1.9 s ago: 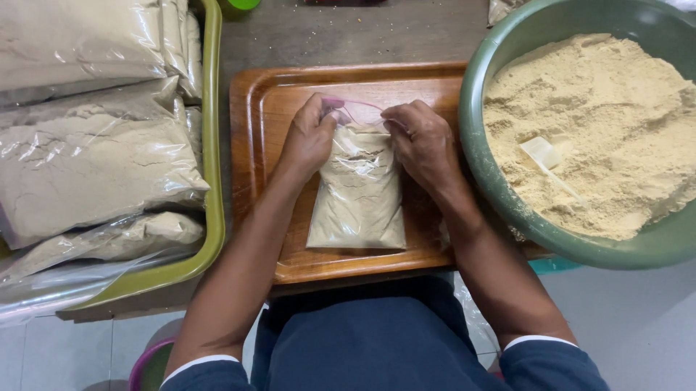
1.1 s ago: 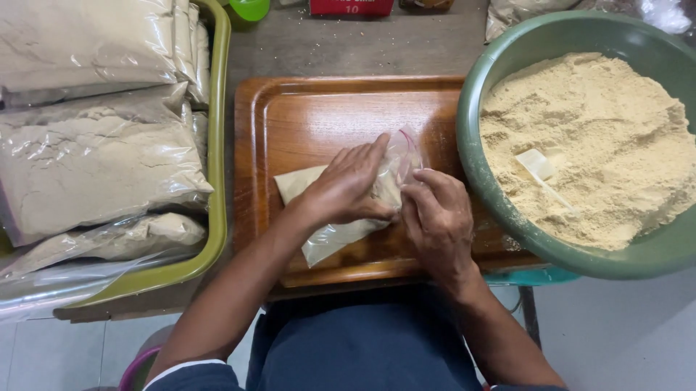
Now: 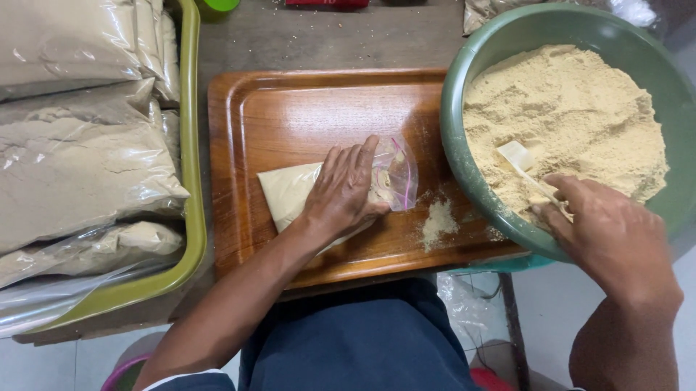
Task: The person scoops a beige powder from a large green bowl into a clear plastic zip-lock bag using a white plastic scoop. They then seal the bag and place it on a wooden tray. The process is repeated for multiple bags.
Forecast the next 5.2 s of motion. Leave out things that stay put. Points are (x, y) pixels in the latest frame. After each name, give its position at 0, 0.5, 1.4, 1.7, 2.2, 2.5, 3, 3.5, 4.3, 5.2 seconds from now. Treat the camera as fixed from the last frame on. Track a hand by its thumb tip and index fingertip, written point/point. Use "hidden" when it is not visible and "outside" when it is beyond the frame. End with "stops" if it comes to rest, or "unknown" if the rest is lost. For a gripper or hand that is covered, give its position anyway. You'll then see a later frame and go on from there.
small clear zip-lock bag of beige powder: (335, 193) (336, 194) (337, 194) (337, 193) (333, 193) (333, 193) (333, 193) (329, 195) (322, 194) (315, 196)
white plastic scoop: (524, 168) (527, 157) (517, 165) (526, 159) (547, 163) (535, 170) (549, 154) (510, 134) (399, 163) (379, 182)
left hand: (390, 212)/(374, 136) (388, 211)/(375, 137) (391, 210)/(379, 138) (390, 211)/(377, 138) (385, 208)/(373, 138) (384, 209)/(372, 138) (386, 208)/(373, 138) (380, 208)/(366, 138) (365, 210)/(357, 139) (375, 213)/(353, 136)
right hand: (540, 208)/(551, 184) (535, 167)/(535, 159) (562, 154)/(537, 170) (566, 153)/(556, 162) (596, 154)/(577, 174) (575, 158)/(553, 175) (607, 143)/(603, 159) (563, 116)/(563, 135) (427, 149)/(418, 171) (397, 223)/(390, 208)

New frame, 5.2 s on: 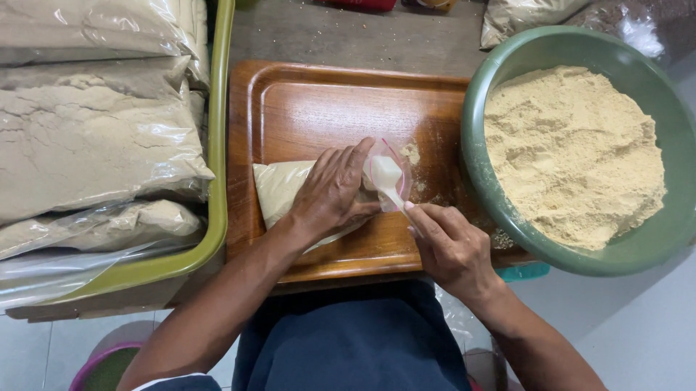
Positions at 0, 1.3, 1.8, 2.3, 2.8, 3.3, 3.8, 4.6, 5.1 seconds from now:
small clear zip-lock bag of beige powder: (329, 193) (327, 190) (336, 201) (335, 197) (337, 193) (344, 182) (343, 178) (346, 182) (341, 178)
white plastic scoop: (390, 185) (509, 178) stops
left hand: (387, 215)/(372, 138) (372, 209)/(368, 136) (394, 156)/(373, 133) (385, 159)/(385, 159) (373, 136)/(369, 135) (332, 112)/(334, 112) (369, 110)/(351, 103) (369, 99)/(375, 103) (350, 95)/(355, 92)
right hand: (412, 226)/(406, 210) (425, 245)/(434, 208) (398, 206)/(405, 183) (410, 203)/(409, 184) (407, 166)/(403, 154) (383, 119)/(387, 106) (388, 117)/(394, 100) (385, 123)/(392, 102) (396, 111)/(397, 101)

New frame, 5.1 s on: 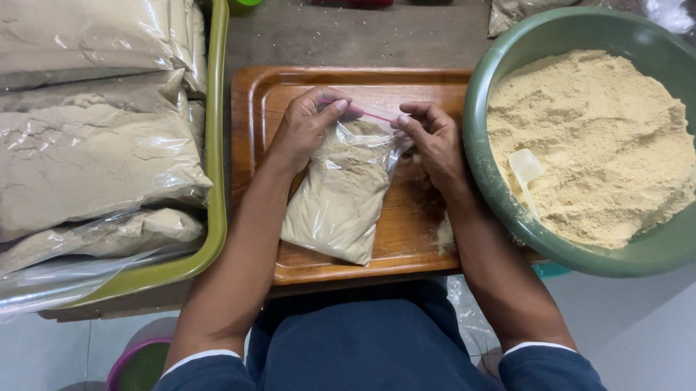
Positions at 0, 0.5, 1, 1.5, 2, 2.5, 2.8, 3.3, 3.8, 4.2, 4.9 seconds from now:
left hand: (348, 104)/(353, 99) (343, 97)/(345, 91) (347, 100)/(345, 90) (350, 102)/(348, 94) (347, 101)/(343, 89) (382, 128)/(385, 115) (380, 127)/(376, 135) (387, 129)/(382, 132) (387, 129)/(382, 131) (391, 127)/(387, 128) (382, 128)/(379, 131)
right hand: (398, 116)/(400, 104) (401, 116)/(399, 121) (402, 116)/(400, 115) (397, 120)/(397, 122) (394, 122)/(395, 124) (389, 125)/(392, 127) (392, 125)/(395, 127) (395, 125)/(396, 124) (399, 126)/(397, 126) stops

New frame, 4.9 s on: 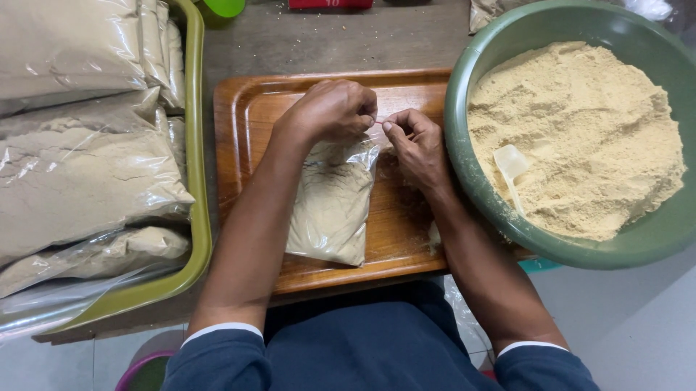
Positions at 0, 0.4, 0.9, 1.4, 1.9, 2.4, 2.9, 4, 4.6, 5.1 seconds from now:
left hand: (367, 124)/(365, 128) (363, 122)/(361, 125) (364, 125)/(363, 125) (365, 124)/(366, 124) (367, 124)/(364, 123) (361, 126)/(357, 124) (355, 128)/(352, 124) (321, 115)/(326, 92) (327, 115)/(331, 111) (332, 119)/(334, 117)
right hand: (385, 123)/(385, 124) (386, 124)/(385, 125) (374, 123)/(376, 125) (375, 123)/(375, 123) (372, 122)/(374, 120) (373, 123)/(374, 121) (374, 123)/(376, 122) (378, 117)/(377, 116) (352, 133)/(343, 111) (352, 135)/(355, 124)

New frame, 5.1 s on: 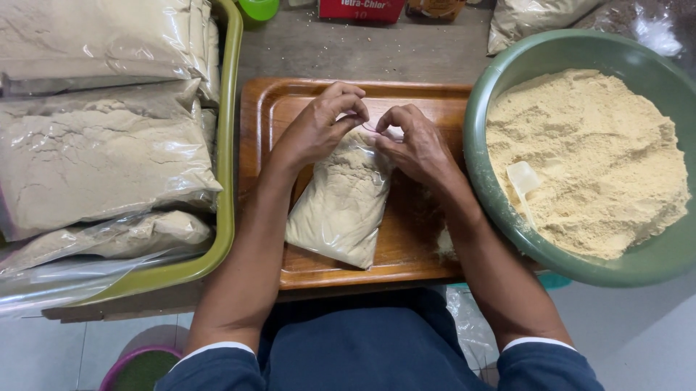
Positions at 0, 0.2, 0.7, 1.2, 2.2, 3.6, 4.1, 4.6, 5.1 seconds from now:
left hand: (360, 123)/(362, 122) (362, 123)/(364, 122) (356, 122)/(360, 121) (392, 228)/(384, 158) (405, 184)/(415, 184) (385, 225)/(384, 133) (399, 201)/(384, 124) (394, 207)/(387, 131) (420, 137)/(408, 124)
right hand: (376, 140)/(379, 130) (369, 141)/(370, 130) (374, 140)/(377, 134) (397, 131)/(398, 137) (421, 204)/(409, 196) (387, 194)/(385, 193) (383, 206)/(383, 193) (395, 197)/(403, 168) (395, 199)/(386, 176)

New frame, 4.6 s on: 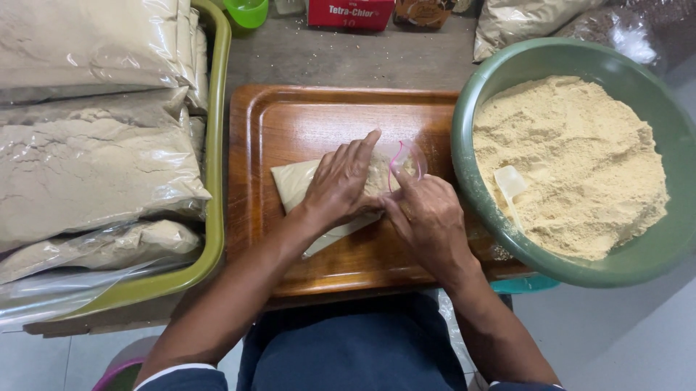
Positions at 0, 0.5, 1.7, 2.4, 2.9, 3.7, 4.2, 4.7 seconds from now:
white plastic scoop: (510, 193) (510, 193) (514, 189) (536, 155) (534, 158) (536, 146) (439, 166) (400, 177)
left hand: (383, 208)/(375, 133) (406, 138)/(395, 126) (387, 147)/(384, 148) (389, 152)/(386, 157) (390, 152)/(388, 156) (388, 152)/(376, 154) (385, 156)/(379, 159) (382, 149)/(375, 153)
right hand: (383, 198)/(391, 169) (384, 200)/(375, 177) (522, 223)/(504, 206) (557, 149)/(545, 155) (578, 153)/(558, 151) (590, 152)/(573, 140) (481, 162)/(463, 156) (416, 210)/(404, 196)

